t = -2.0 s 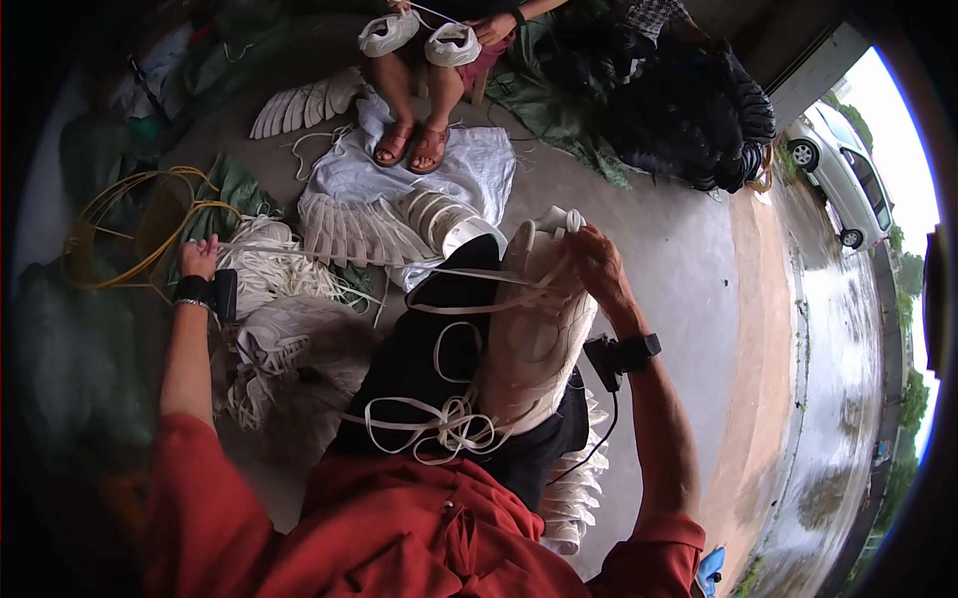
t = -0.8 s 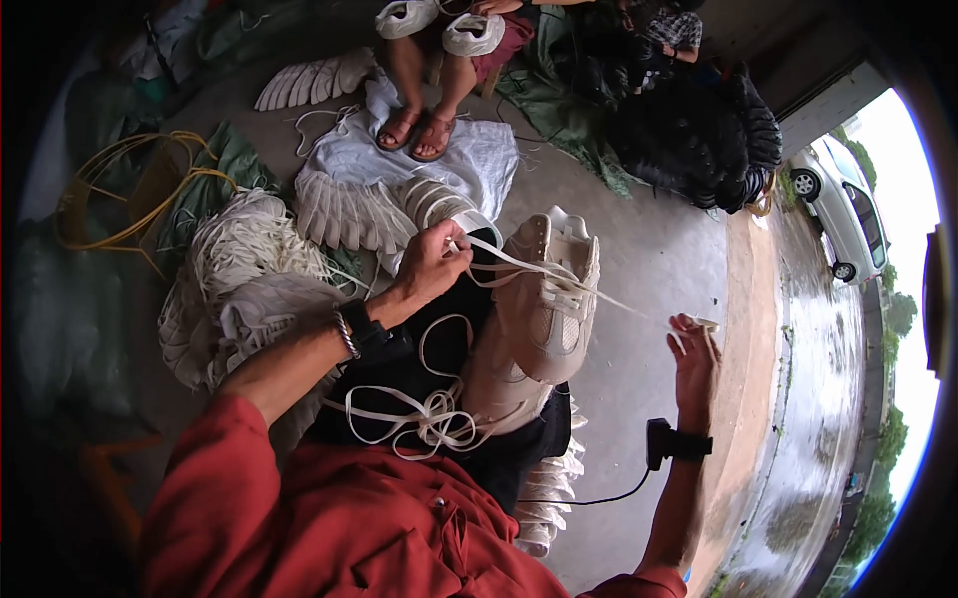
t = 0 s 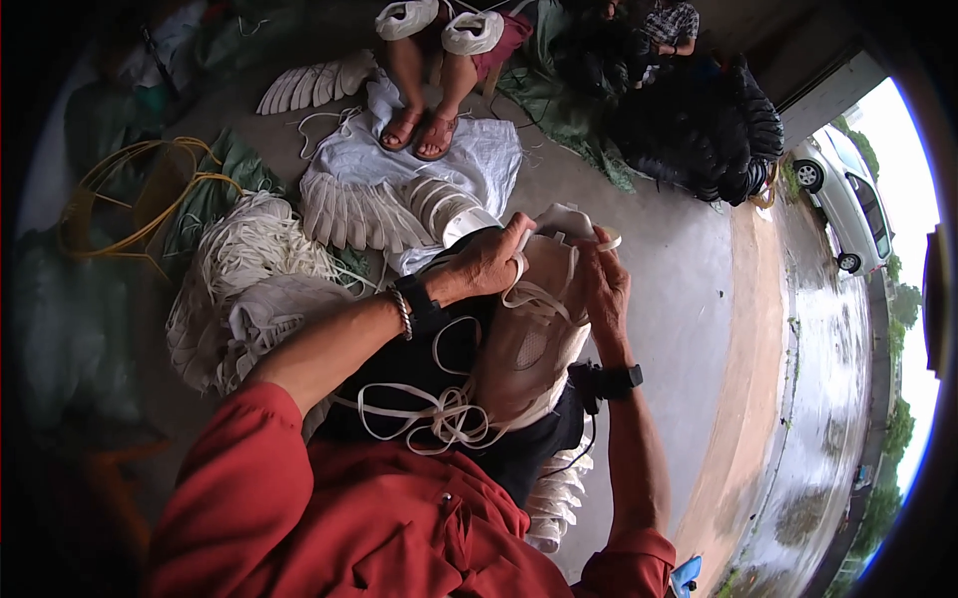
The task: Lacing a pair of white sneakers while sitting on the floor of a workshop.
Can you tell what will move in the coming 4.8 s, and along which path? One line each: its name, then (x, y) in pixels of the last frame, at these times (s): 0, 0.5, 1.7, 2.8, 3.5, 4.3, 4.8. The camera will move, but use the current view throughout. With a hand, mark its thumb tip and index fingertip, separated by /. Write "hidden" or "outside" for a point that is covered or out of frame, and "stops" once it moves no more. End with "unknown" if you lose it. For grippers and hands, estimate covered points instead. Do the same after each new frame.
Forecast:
flat white shoelace: (539, 296) (531, 288) (567, 289) (543, 276) (551, 275) (544, 269) (542, 276)
left hand: (518, 256)/(529, 227) (495, 258)/(498, 244) (539, 345)/(529, 319) (520, 283)/(517, 275) (521, 265)/(536, 249) (496, 237)/(498, 232) (526, 275)/(529, 266)
right hand: (589, 248)/(575, 243) (599, 243)/(582, 238) (735, 323)/(726, 316) (567, 284)/(572, 282) (620, 258)/(598, 267) (567, 265)/(562, 261) (559, 279)/(558, 277)

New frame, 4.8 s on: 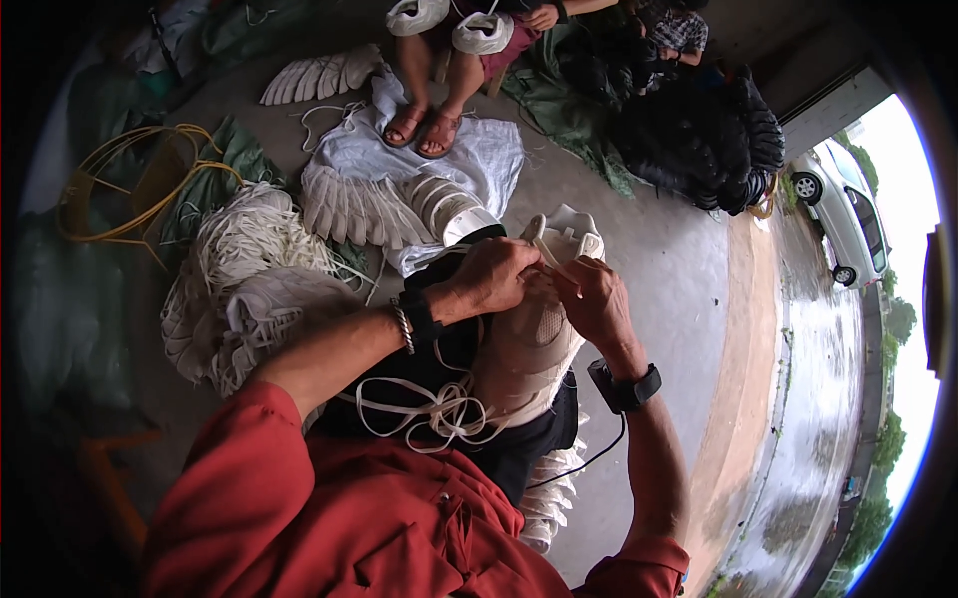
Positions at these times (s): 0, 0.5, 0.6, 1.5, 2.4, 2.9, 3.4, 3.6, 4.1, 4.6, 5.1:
flat white shoelace: (546, 277) (551, 267) (551, 265) (555, 277) (567, 287) (553, 283) (538, 278) (525, 284) (527, 278) (578, 302) (543, 283)
left hand: (531, 275)/(534, 267) (532, 268)/(536, 260) (528, 264)/(536, 258) (244, 224)/(245, 215) (520, 263)/(517, 270) (523, 263)/(516, 268) (519, 270)/(520, 261) (510, 260)/(514, 259) (523, 255)/(544, 234) (587, 295)/(590, 285) (589, 379)/(583, 385)
right hand: (564, 281)/(562, 279) (565, 274)/(572, 278) (570, 268)/(576, 268) (800, 424)/(800, 413) (732, 453)/(727, 463) (669, 307)/(666, 307) (539, 259)/(540, 252) (541, 269)/(543, 257) (554, 264)/(557, 258) (602, 299)/(594, 297) (596, 287)/(582, 294)

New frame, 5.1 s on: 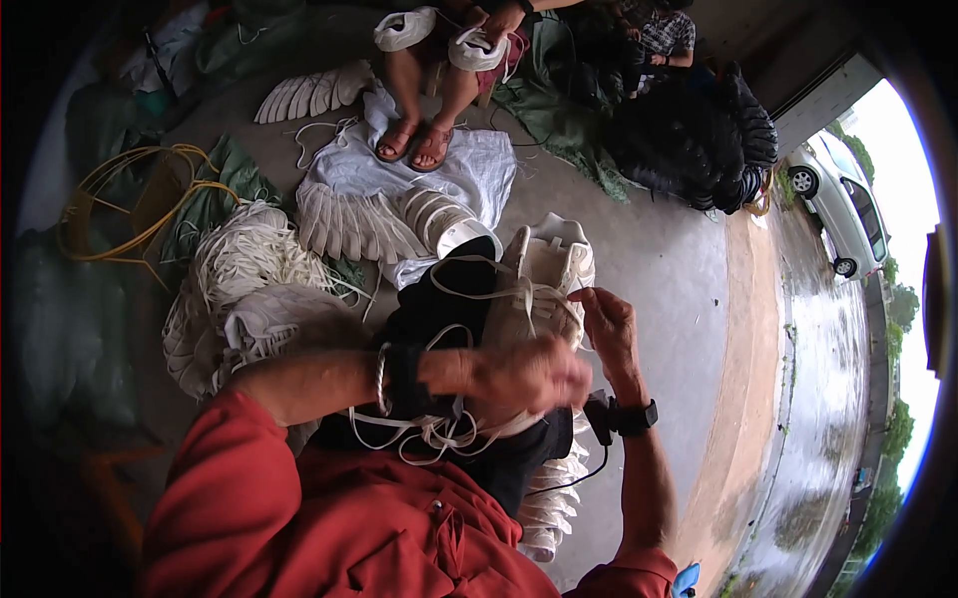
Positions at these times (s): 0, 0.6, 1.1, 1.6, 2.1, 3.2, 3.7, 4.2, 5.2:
white sneaker upper: (536, 308) (533, 311) (540, 330) (540, 328) (534, 316) stops
flat white shoelace: (528, 295) (541, 296) (558, 308) (550, 308) (537, 287) (538, 300) (535, 297) (533, 299) (541, 295)
left hand: (576, 389)/(569, 395) (553, 286)/(566, 286) (553, 285)/(557, 288) (557, 287)/(559, 290) (493, 276)/(486, 281) (529, 275)/(525, 265) (528, 271)/(524, 267) (527, 271)/(524, 266) (522, 274)/(518, 259)
right hand: (584, 296)/(571, 303) (566, 295)/(574, 306) (569, 288)/(563, 271) (567, 291)/(568, 277) (563, 250)/(561, 245) (559, 279)/(556, 263) (567, 278)/(558, 253) (560, 277)/(562, 261) (570, 262)/(570, 246)

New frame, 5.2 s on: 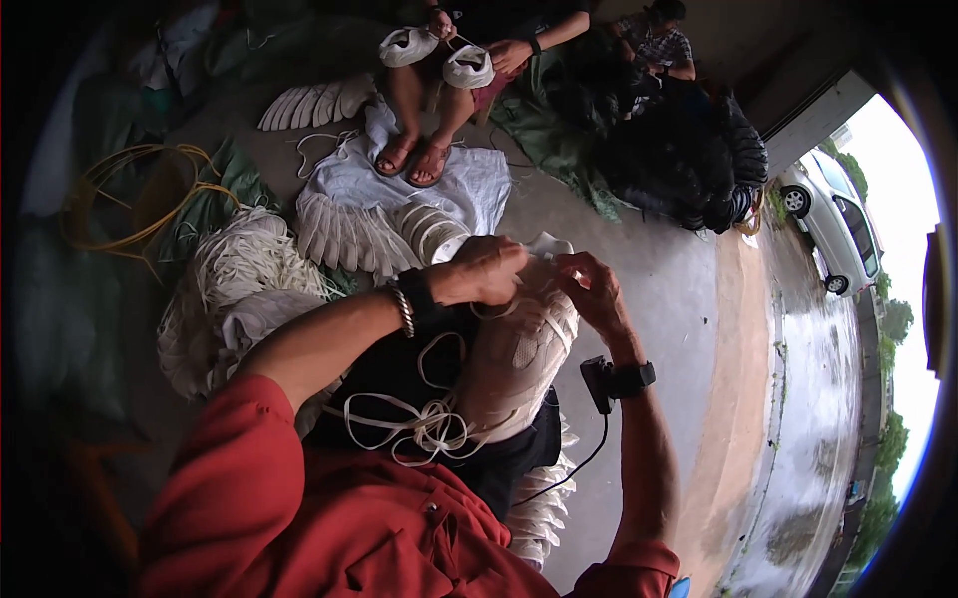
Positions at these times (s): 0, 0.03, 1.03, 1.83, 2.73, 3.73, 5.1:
white sneaker upper: (524, 327) (523, 329) (522, 327) (532, 305) (526, 326) stops
flat white shoelace: (531, 306) (531, 308) (500, 282) (535, 301) (543, 311) (526, 311) (543, 300)
left hand: (514, 286)/(511, 273) (504, 277)/(502, 265) (455, 258)/(449, 250) (525, 319)/(525, 330) (510, 277)/(514, 276) (534, 295)/(527, 275) (514, 287)/(513, 283)
right hand: (559, 275)/(560, 260) (559, 275)/(560, 260) (545, 280)/(543, 269) (415, 282)/(415, 271) (542, 280)/(550, 260) (545, 290)/(542, 281) (695, 310)/(695, 302)

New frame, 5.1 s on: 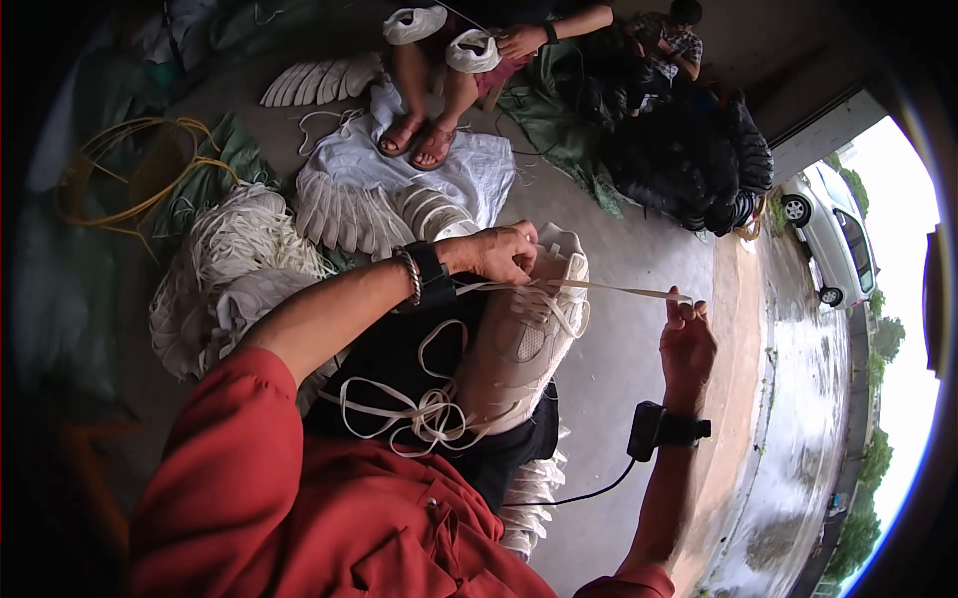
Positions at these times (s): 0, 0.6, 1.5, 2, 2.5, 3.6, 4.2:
flat white shoelace: (549, 293) (545, 299) (553, 295) (526, 281) (530, 294) (536, 291) (538, 290)
left hand: (520, 278)/(520, 273) (527, 268)/(520, 265) (528, 266)/(522, 262) (462, 227)/(459, 227) (498, 279)/(502, 267) (508, 267)/(514, 262) (518, 272)/(518, 257)
right hand: (699, 313)/(701, 305) (658, 334)/(655, 325) (677, 319)/(679, 319) (557, 282)/(563, 274) (559, 277)/(560, 275) (579, 262)/(568, 275) (580, 266)/(567, 271)

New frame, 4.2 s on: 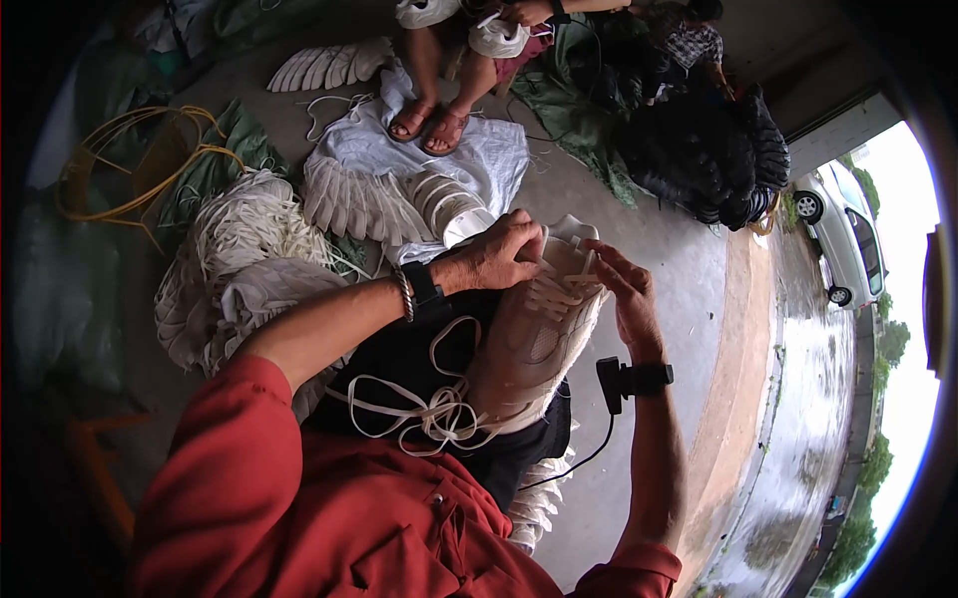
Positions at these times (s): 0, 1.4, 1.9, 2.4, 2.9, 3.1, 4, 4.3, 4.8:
left hand: (535, 267)/(535, 251) (546, 265)/(545, 259) (540, 266)/(530, 255) (541, 275)/(542, 262) (539, 273)/(541, 259) (541, 274)/(544, 258) (509, 277)/(495, 291) (502, 240)/(509, 263) (368, 191)/(372, 194)
right hand: (600, 263)/(586, 268) (576, 279)/(580, 273) (589, 290)/(594, 284) (566, 292)/(570, 275) (567, 291)/(563, 272) (570, 279)/(567, 260) (614, 296)/(617, 292) (617, 285)/(616, 284) (727, 324)/(726, 317)

